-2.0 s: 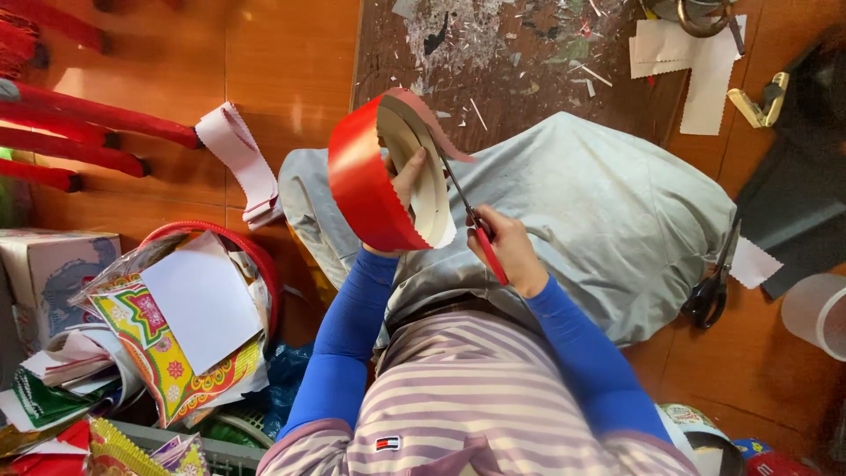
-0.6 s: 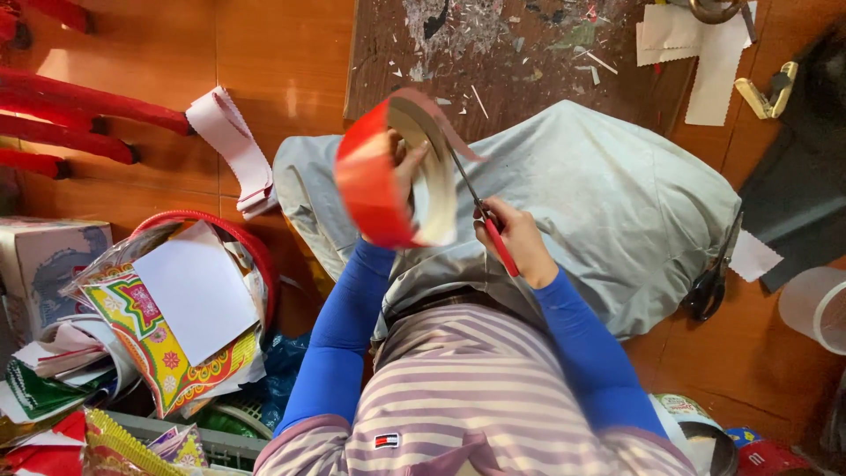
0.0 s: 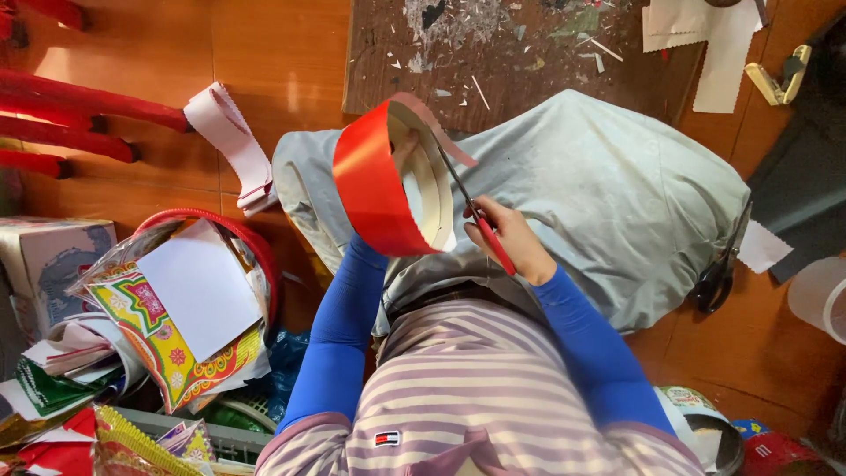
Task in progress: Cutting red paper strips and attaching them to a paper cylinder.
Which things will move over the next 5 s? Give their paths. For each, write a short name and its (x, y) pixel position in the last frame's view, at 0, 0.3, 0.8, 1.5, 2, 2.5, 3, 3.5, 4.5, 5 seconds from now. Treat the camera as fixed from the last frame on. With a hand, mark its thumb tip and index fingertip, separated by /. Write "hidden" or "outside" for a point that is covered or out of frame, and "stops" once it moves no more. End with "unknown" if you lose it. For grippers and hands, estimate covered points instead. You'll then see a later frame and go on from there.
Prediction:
red paper cylinder: (393, 177) (405, 180) (387, 178) (391, 163) (392, 170) (392, 177) (388, 165) (366, 150) (378, 137) (399, 148)
left hand: (411, 146)/(410, 132) (414, 148)/(410, 134) (414, 148)/(407, 132) (409, 148)/(405, 135) (407, 147)/(405, 137) (422, 152)/(411, 136) (425, 157)/(430, 142) (407, 139)/(404, 124) (425, 157)/(421, 153) (433, 158)/(425, 137)
right hand: (466, 229)/(468, 218) (471, 230)/(470, 220) (474, 232)/(474, 222) (463, 229)/(467, 222) (468, 233)/(469, 227) (460, 231)/(463, 223) (462, 233)/(466, 230) (460, 237)/(463, 235) (460, 235)/(464, 234) (459, 230)/(462, 225)

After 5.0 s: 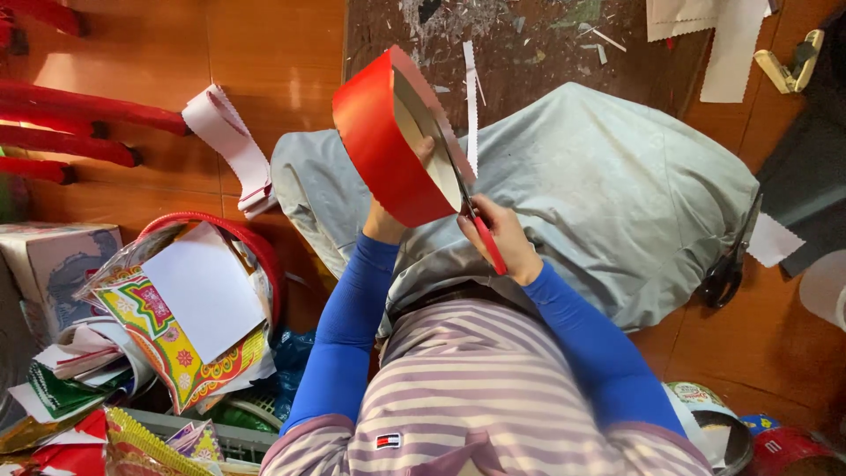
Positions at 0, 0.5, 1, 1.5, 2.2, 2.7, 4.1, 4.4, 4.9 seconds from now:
red paper cylinder: (395, 138) (375, 154) (403, 147) (385, 148) (421, 162) (404, 160) (382, 142) (388, 150) (394, 140)
left hand: (431, 146)/(422, 125) (403, 122)/(398, 103) (422, 138)/(416, 117) (428, 137)/(417, 111) (426, 128)/(427, 110) (421, 131)/(423, 118) (415, 110)/(422, 105) (424, 122)/(430, 113) (433, 133)/(438, 123)
right hand: (460, 220)/(463, 214) (459, 225)/(464, 220) (464, 220)/(465, 207) (464, 219)/(467, 217) (470, 210)/(464, 197) (464, 212)/(466, 205) stops

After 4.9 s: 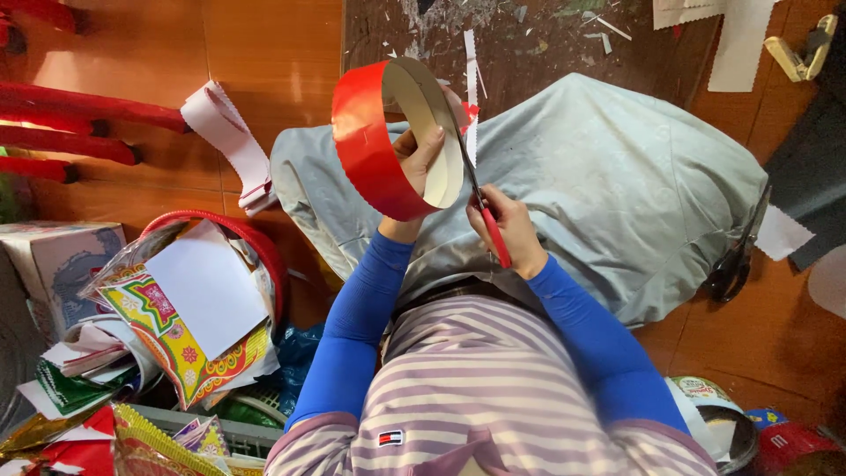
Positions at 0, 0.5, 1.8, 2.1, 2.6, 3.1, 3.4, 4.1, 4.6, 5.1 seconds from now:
red paper cylinder: (395, 139) (401, 140) (411, 141) (412, 146) (415, 154) (463, 156) (454, 155) (480, 137) (454, 86) (436, 113)
red-handled scissors: (481, 202) (485, 199) (487, 192) (488, 193) (491, 192) (538, 164) (549, 157) (563, 140) (524, 170) (498, 98)
left hand: (436, 131)/(440, 121) (448, 146)/(452, 140) (459, 158)/(464, 153) (461, 160)/(466, 154) (466, 166)/(471, 161) (414, 142)/(413, 136) (397, 138)/(394, 138) (405, 145)/(415, 136) (403, 125)/(404, 113) (440, 143)/(441, 122)
right hand: (470, 210)/(472, 208) (473, 204)/(477, 200) (478, 198)/(485, 189) (479, 198)/(487, 189) (483, 198)/(490, 187) (530, 172)/(508, 164) (522, 185)/(526, 155) (547, 147)/(532, 139) (497, 162)/(526, 136) (455, 134)/(491, 80)

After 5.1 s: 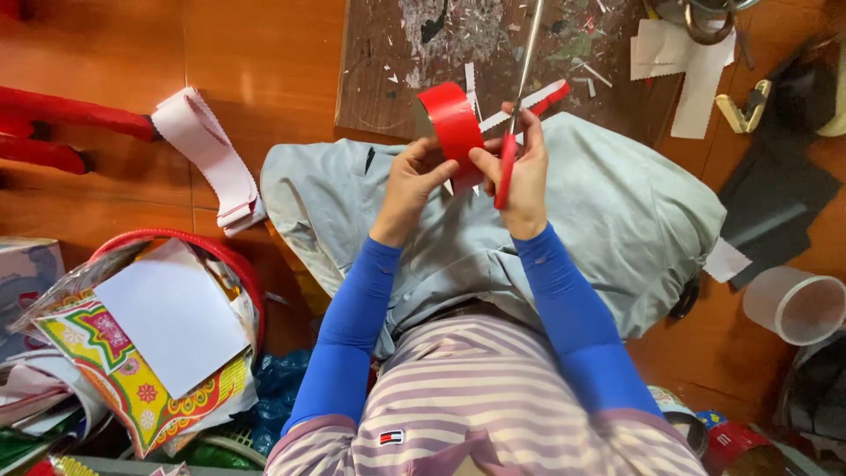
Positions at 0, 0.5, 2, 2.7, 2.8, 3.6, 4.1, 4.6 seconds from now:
red paper cylinder: (449, 135) (453, 132) (452, 113) (449, 127) (447, 128) (466, 114) (453, 108) (454, 87)
red-handled scissors: (513, 126) (510, 127) (518, 144) (514, 154) (514, 156) (513, 174) (457, 191) (495, 108)
left hand: (449, 163)/(450, 144) (442, 144)/(446, 127) (449, 143)/(451, 131) (436, 140)/(439, 129) (436, 140)/(439, 129) (437, 158)/(440, 141) (409, 162)/(417, 152) (437, 142)/(439, 131)
right hand: (472, 155)/(506, 109) (480, 158)/(513, 99) (483, 175)/(522, 108) (477, 180)/(522, 109) (478, 181)/(523, 110) (478, 181)/(546, 124) (475, 199)/(473, 161) (491, 131)/(529, 64)

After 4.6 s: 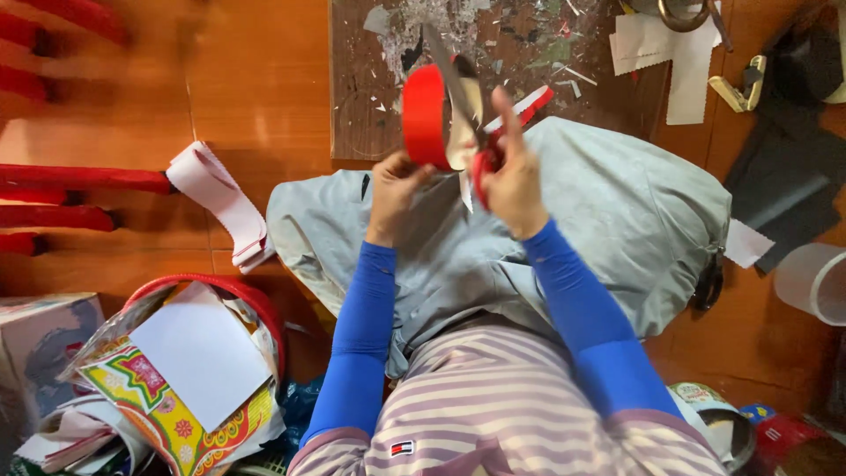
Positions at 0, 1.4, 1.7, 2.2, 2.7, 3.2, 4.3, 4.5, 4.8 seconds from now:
red paper cylinder: (440, 115) (423, 96) (427, 101) (436, 123) (425, 87) (417, 90) (460, 111) (467, 109) (448, 88)
red-handled scissors: (477, 136) (581, 44) stops
cream stapler: (738, 93) (738, 93) (738, 93) (738, 93) (712, 88) (727, 115) (502, 192) (507, 190) (511, 185)
left hand: (430, 169)/(431, 158) (406, 163)/(405, 158) (416, 169)/(402, 170) (418, 178)/(421, 168) (418, 163)/(415, 152) (416, 160)/(412, 143) (461, 177)/(460, 165) (464, 180)/(463, 166) (457, 168)/(454, 156)
right hand: (477, 157)/(505, 92) (418, 159)/(417, 156) (422, 166)/(419, 162) (698, 109)/(696, 109) (715, 84)/(744, 77) (704, 123)/(747, 110) (486, 219)/(495, 169) (490, 215)/(499, 167) (494, 207)/(504, 170)

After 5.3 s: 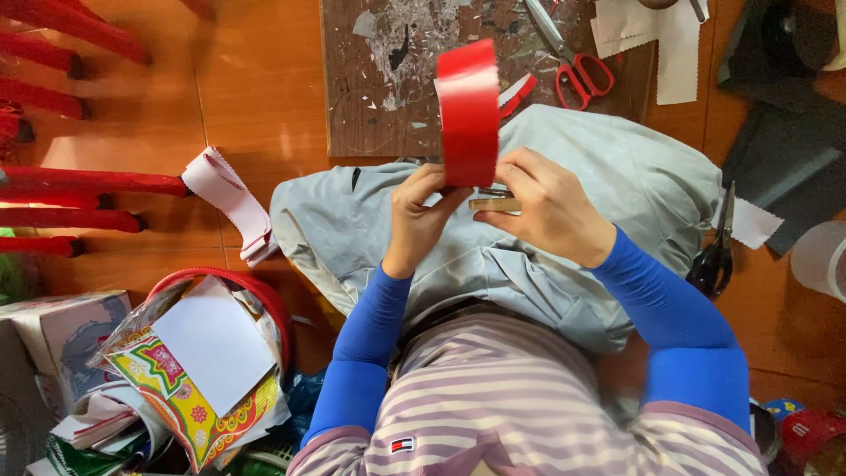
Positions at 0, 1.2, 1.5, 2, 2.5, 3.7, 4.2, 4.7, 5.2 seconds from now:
red paper cylinder: (468, 114) (457, 97) (410, 90) (482, 83) (485, 155) (456, 125) (413, 49) stops
cream stapler: (493, 200) hidden hidden (743, 186) stops
wide white paper strip: (678, 56) (678, 56) (678, 56) (678, 56) (678, 56) (678, 56) (678, 56) (678, 56) outside
left hand: (466, 188)/(462, 174) (442, 157)/(441, 148) (391, 135)/(392, 136) (413, 134)/(423, 122) (404, 174)/(425, 164) (387, 130)/(400, 119) (395, 93)/(409, 101) (421, 116)/(427, 126) (418, 117)/(424, 123)
right hand: (482, 216)/(487, 174) (491, 178)/(498, 160) (708, 91)/(727, 83) (680, 100)/(681, 81) (570, 126)/(539, 146) (493, 88)/(487, 74) (482, 97)/(481, 84) (626, 43)/(639, 34) (687, 33)/(689, 34)

